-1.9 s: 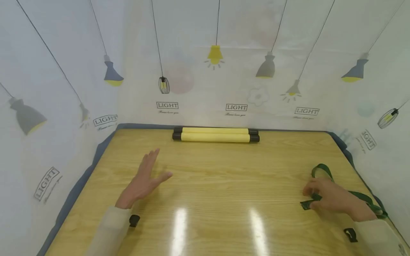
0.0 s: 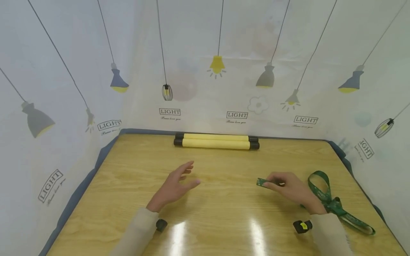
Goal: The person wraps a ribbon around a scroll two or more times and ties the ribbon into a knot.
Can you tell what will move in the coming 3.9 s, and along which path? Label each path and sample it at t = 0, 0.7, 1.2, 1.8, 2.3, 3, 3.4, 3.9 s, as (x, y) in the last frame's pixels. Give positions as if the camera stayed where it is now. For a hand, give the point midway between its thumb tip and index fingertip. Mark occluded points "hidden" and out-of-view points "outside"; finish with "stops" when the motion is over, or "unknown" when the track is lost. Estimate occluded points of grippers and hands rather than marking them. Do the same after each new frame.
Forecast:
green patterned ribbon: (333, 205) (327, 207) (318, 205) (316, 204) (315, 205) (318, 199) (296, 208) (268, 180)
left hand: (198, 168) (216, 173) (228, 176) (231, 183) (225, 181) (210, 176) (203, 174) (190, 172)
right hand: (261, 182) (248, 182) (237, 181) (232, 185) (238, 185) (255, 185) (263, 183) (271, 179)

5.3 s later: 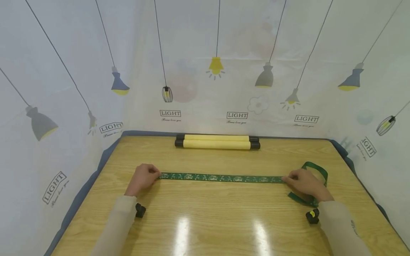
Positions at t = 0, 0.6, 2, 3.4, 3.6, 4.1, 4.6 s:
yellow scroll with black ends: (217, 142) (217, 142) (217, 142) (217, 143) (216, 144) (215, 147) (213, 162)
left hand: (163, 172) (160, 169) (212, 143) (223, 143) (222, 143) (221, 145) (219, 159)

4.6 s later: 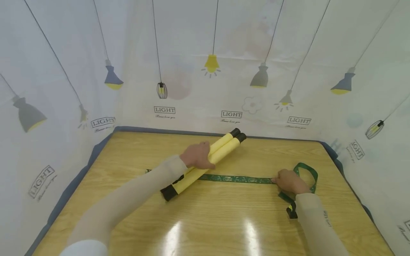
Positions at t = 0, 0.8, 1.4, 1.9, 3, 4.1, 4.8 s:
green patterned ribbon: (259, 181) (260, 180) (258, 180) (259, 180) (258, 180) (253, 180) (248, 182)
yellow scroll with black ends: (206, 160) (212, 178) (212, 182) stops
left hand: (212, 157) (217, 169) (218, 174) (215, 174) (170, 171) (161, 170) (150, 164)
right hand: (273, 179) (273, 179) (273, 178) (272, 178) (273, 179) (273, 181) (286, 185)

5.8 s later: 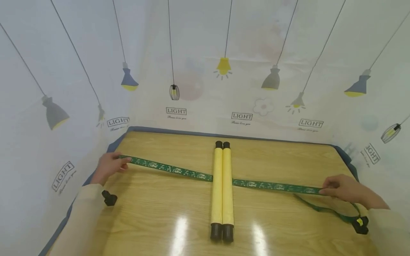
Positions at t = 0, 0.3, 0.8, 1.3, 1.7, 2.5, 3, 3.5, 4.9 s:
left hand: (133, 158) (123, 156) (101, 161) (108, 167) (141, 164) (189, 177) (191, 177) (192, 171) (221, 156)
right hand: (315, 188) (326, 185) (346, 177) (342, 178) (311, 177) (271, 184) (268, 187) (265, 179) (241, 154)

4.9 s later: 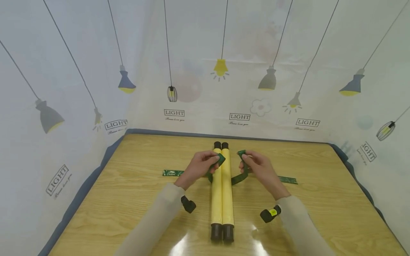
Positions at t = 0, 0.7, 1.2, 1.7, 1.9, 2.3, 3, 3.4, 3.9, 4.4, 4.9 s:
green patterned ribbon: (236, 180) (231, 164) (230, 164) (227, 163) (228, 165) (227, 164) (223, 167) (222, 163) (220, 166) (221, 174) (222, 175)
left hand: (220, 157) (230, 163) (227, 162) (225, 155) (226, 160) (225, 167) (212, 158) (207, 156) (194, 161) (183, 164) (173, 167)
right hand: (239, 154) (228, 158) (230, 166) (232, 166) (233, 165) (232, 164) (238, 165) (244, 161) (261, 160) (280, 161) (282, 168)

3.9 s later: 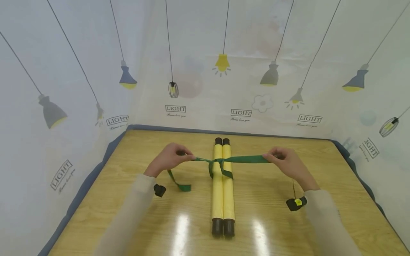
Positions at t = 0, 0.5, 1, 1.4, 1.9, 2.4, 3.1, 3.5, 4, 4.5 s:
green patterned ribbon: (222, 162) (222, 170) stops
left hand: (196, 157) (184, 160) (174, 163) (170, 166) (170, 170) (154, 168) (138, 167) (157, 164) (192, 177) (201, 175)
right hand: (262, 156) (281, 158) (283, 164) (282, 172) (284, 173) (302, 173) (324, 173) (325, 173) (322, 182) (321, 180)

